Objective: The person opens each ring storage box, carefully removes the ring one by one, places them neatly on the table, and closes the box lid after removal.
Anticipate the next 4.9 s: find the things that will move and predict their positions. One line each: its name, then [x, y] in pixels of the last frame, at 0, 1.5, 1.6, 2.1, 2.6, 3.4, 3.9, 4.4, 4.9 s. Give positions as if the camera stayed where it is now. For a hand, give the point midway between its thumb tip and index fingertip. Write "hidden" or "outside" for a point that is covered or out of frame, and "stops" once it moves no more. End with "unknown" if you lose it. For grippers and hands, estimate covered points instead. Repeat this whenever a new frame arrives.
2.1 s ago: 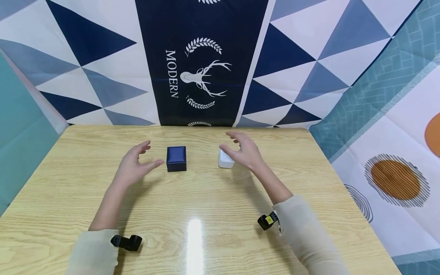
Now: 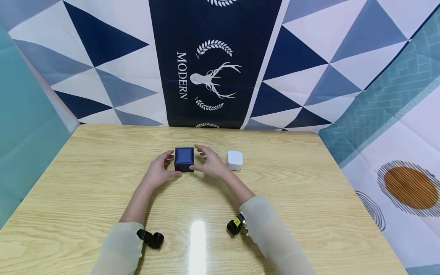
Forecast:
right hand: [199, 155] [195, 156] [195, 155] [196, 153] [196, 152] [197, 149] stops

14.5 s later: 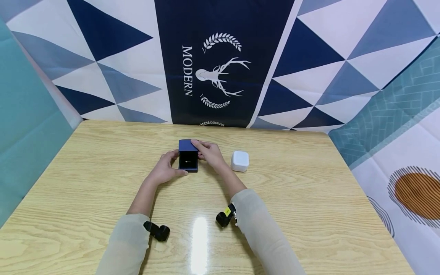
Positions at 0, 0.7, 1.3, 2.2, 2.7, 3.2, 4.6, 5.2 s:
right hand: [202, 140] [202, 140] [201, 141] [202, 140] [202, 141] [205, 140] [210, 148] [209, 152]

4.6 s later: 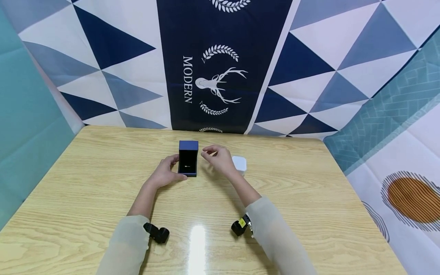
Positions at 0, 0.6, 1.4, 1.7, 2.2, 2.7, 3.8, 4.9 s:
right hand: [209, 152] [207, 156] [199, 162] [197, 164] [195, 166] stops

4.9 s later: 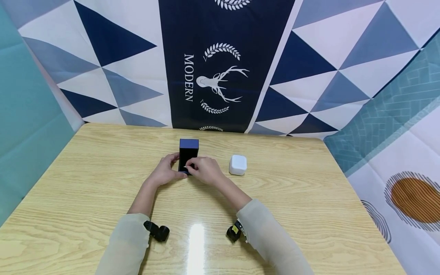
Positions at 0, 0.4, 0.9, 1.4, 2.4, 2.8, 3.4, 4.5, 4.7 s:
small silver ring: [186, 167] [185, 169] [184, 172] [183, 174] [179, 180] [179, 182] [179, 185] stops
right hand: [194, 167] [193, 170] [192, 173] [192, 175] [187, 181] [186, 182] [187, 185] [187, 188] [187, 189]

